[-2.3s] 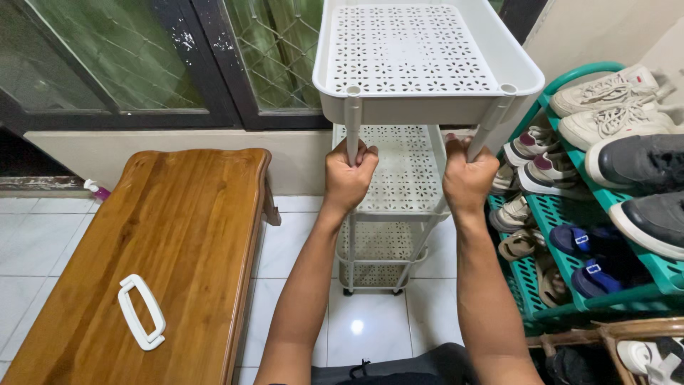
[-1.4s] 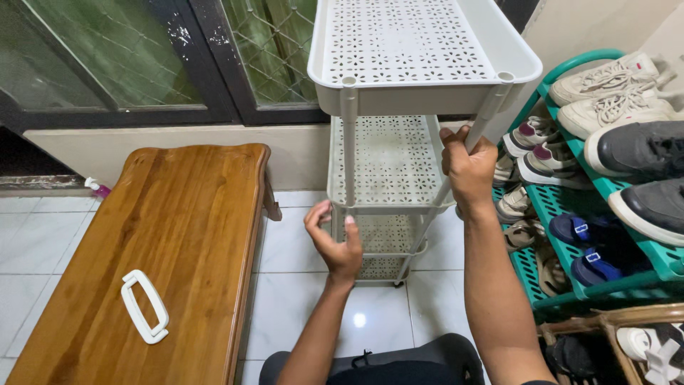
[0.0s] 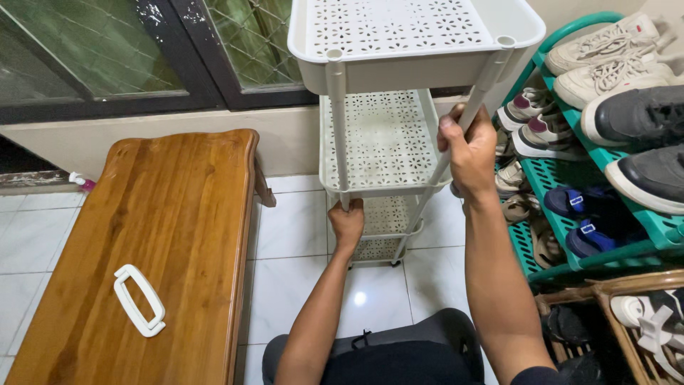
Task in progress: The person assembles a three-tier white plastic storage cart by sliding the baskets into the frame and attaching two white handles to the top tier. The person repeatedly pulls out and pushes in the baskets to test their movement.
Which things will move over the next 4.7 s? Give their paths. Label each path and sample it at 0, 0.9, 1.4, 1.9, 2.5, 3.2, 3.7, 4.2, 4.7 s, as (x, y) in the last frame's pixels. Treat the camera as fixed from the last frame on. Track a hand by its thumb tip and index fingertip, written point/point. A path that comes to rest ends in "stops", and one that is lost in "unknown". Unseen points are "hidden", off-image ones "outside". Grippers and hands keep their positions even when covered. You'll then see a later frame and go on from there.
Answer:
left hand: (356, 199)/(356, 202) (352, 196)/(353, 203) (351, 197)/(351, 204) (345, 242)/(334, 235) (350, 236)/(345, 239) (330, 222)/(321, 209) (343, 204)/(320, 186) (338, 190)/(328, 182) (320, 173)/(312, 168)
right hand: (446, 123)/(452, 117) (402, 190)/(402, 200) (404, 186)/(404, 196) (443, 234)/(441, 227) (410, 254)/(412, 246) (396, 239)/(400, 242) (434, 224)/(435, 224) (447, 141)/(438, 130) (436, 167)/(438, 150)

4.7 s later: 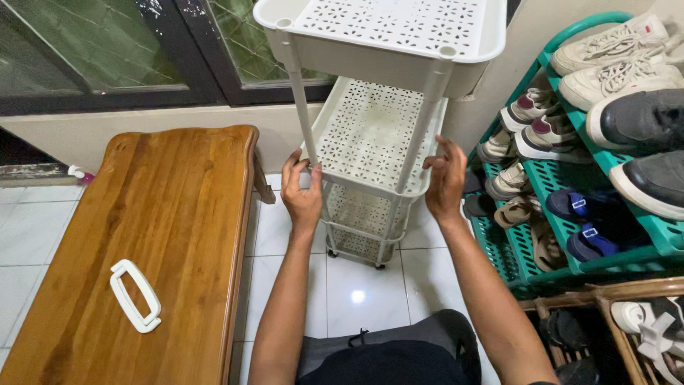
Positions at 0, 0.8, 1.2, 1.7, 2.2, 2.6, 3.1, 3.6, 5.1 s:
left hand: (318, 167)/(310, 162) (288, 122)/(283, 114) (328, 187)/(313, 171) (308, 165)/(300, 156) (297, 147)/(289, 140) (300, 120)/(295, 126) (293, 117)/(299, 131) (292, 120)/(297, 130) (333, 188)/(329, 170)
right hand: (436, 161)/(438, 143) (338, 209)/(335, 186) (425, 154)/(444, 132) (422, 164)/(442, 158) (430, 165)/(449, 158) (470, 112)/(471, 113) (470, 119)/(466, 128) (473, 117)/(471, 112) (484, 85)/(476, 101)

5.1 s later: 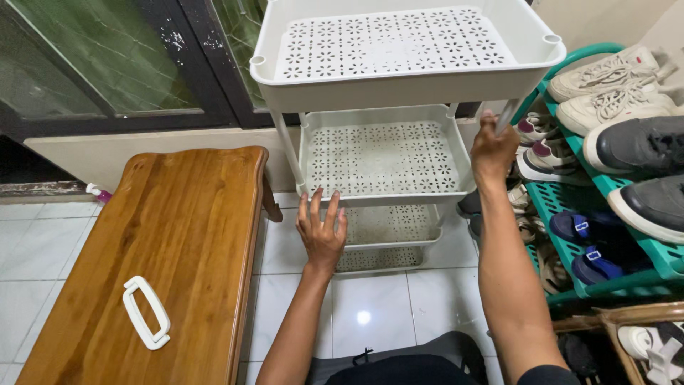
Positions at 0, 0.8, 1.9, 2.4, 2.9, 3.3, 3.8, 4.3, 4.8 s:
left hand: (341, 211)/(338, 193) (331, 219)/(304, 201) (322, 193)/(320, 192) (321, 195)/(319, 195) (320, 196)/(319, 195) (320, 196)/(319, 195) (322, 202)/(316, 198) (329, 246)/(318, 232) (322, 240)/(320, 233)
right hand: (488, 113)/(481, 128) (496, 124)/(492, 131) (448, 188)/(443, 189) (444, 180)/(445, 179) (445, 183)/(445, 181) stops

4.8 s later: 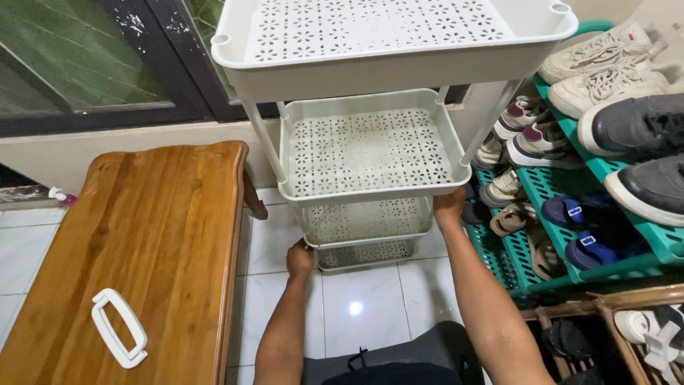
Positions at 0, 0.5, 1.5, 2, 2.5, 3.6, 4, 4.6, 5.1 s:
white plastic tiered storage cart: (370, 148) (369, 148) (374, 147) (368, 147) (372, 149) (372, 155) (383, 163) (390, 159) (385, 162)
left hand: (311, 242)/(310, 235) (312, 241)/(309, 241) (322, 244)/(302, 226) (320, 245)/(300, 224) (320, 247)/(301, 224) (313, 172)/(270, 166) (306, 136)/(296, 124) (333, 156)/(333, 139) (325, 165)/(327, 139)
right hand: (437, 181)/(436, 179) (438, 180)/(437, 178) (422, 231)/(426, 219) (423, 230)/(425, 223) (431, 231)/(437, 220) (455, 207)/(441, 198) (395, 245)/(394, 233) (350, 233)/(353, 225) (349, 238)/(351, 231)

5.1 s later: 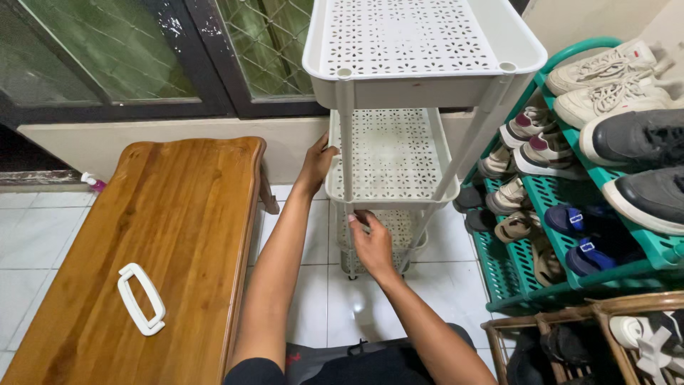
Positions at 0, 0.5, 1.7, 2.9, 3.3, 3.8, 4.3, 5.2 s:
white curved plastic handle: (152, 293) (152, 293) (152, 293) (126, 288) (118, 300) (175, 264) (271, 247) (233, 204)
white curved plastic handle: (130, 304) (130, 304) (130, 304) (108, 312) (97, 321) (116, 317) stops
left hand: (336, 153)/(339, 130) (338, 153)/(336, 130) (178, 286)/(145, 271) (147, 334)/(131, 326) (144, 334)/(129, 330) (135, 344)/(120, 342) (236, 247)/(240, 243) (199, 219)/(201, 204)
right hand: (353, 218)/(356, 213) (388, 215)/(399, 193) (222, 228)/(217, 194) (157, 308)/(156, 294) (165, 296)/(167, 285) (216, 257)/(219, 253) (304, 258)/(301, 251) (302, 213)/(292, 196)

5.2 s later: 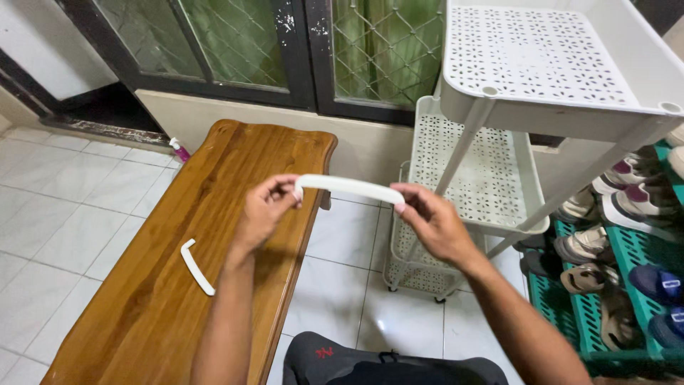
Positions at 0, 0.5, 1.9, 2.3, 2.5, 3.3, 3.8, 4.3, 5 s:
white curved plastic handle: (351, 186) (448, 6) (611, 62) (611, 59) (608, 62) (605, 67) (608, 64) (612, 62) (606, 70)
left hand: (299, 194)/(302, 181) (335, 40)/(341, 11) (495, 83)/(511, 46) (492, 114)/(514, 53) (489, 112)/(507, 55) (496, 109)/(506, 59) stops
right hand: (399, 211)/(391, 193) (549, 23)/outside outside outside outside outside outside (641, 134)/outside (620, 131)/outside

